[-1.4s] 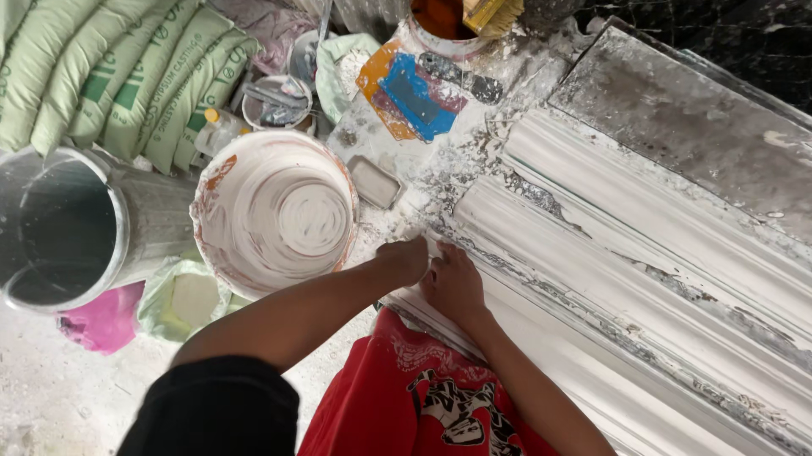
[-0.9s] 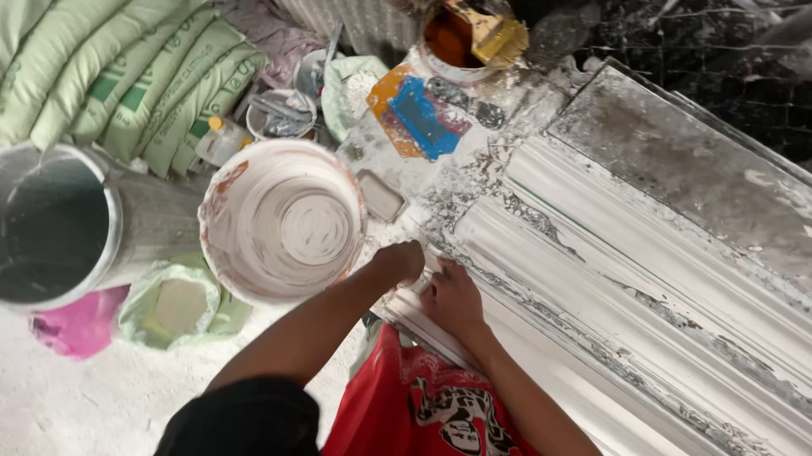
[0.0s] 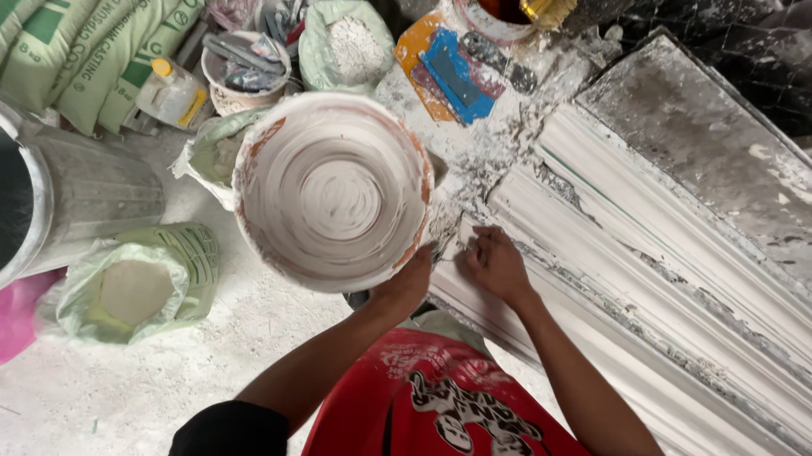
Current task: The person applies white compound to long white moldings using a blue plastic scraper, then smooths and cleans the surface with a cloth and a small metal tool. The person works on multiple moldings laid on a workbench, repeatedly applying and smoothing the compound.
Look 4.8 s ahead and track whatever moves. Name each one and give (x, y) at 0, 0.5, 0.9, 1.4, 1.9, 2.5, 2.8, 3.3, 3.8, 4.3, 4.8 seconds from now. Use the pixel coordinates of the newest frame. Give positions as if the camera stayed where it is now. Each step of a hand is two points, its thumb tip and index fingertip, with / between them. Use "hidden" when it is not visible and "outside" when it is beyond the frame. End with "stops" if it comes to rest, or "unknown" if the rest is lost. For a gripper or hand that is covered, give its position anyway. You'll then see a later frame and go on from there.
small metal putty knife: (438, 248) (440, 247) (428, 248) (436, 248) (427, 247) (442, 245) (433, 241) (459, 245) (488, 250) (530, 296) (526, 295)
left hand: (424, 258)/(425, 248) (433, 276)/(427, 262) (408, 263)/(412, 249) (428, 276)/(423, 270) (409, 260)/(408, 248) (426, 271)/(421, 264) (414, 273)/(417, 255) (440, 243)/(436, 234) (490, 262)/(484, 254) (507, 296)/(505, 282) (492, 282)/(490, 267)
right hand: (471, 253)/(480, 259) (475, 241)/(482, 246) (470, 249)/(478, 256) (466, 249)/(471, 252) (464, 248)/(472, 253) (463, 248)/(467, 249) (464, 249)/(469, 252) (459, 251)/(464, 253) (487, 296)/(495, 248) (537, 312)/(530, 292) (522, 303)/(514, 277)

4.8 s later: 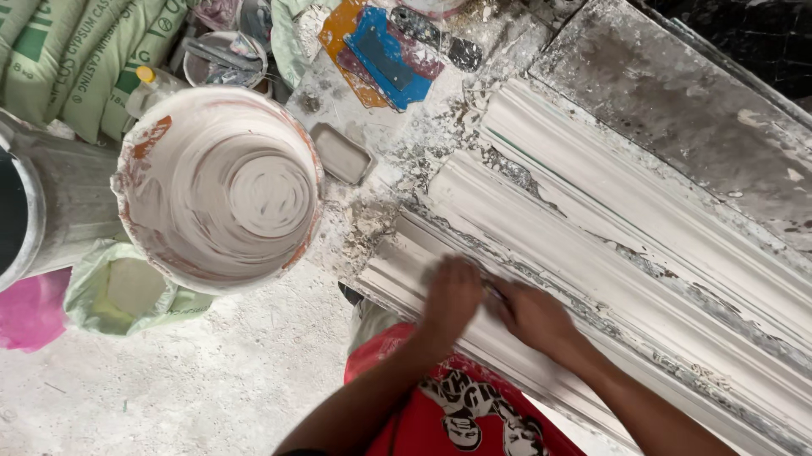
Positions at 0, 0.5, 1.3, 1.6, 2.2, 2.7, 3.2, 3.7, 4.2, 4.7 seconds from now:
small metal putty knife: (488, 288) (436, 239) (435, 246) (576, 339) (712, 416) outside outside outside outside outside
left hand: (456, 274)/(453, 258) (445, 271)/(433, 255) (406, 231)/(439, 235) (559, 322)/(560, 320) (693, 396)/(703, 394) outside outside outside outside outside
right hand: (478, 297)/(474, 269) (439, 290)/(446, 259) (539, 410)/(549, 395) (532, 415)/(543, 404) outside outside outside outside outside outside

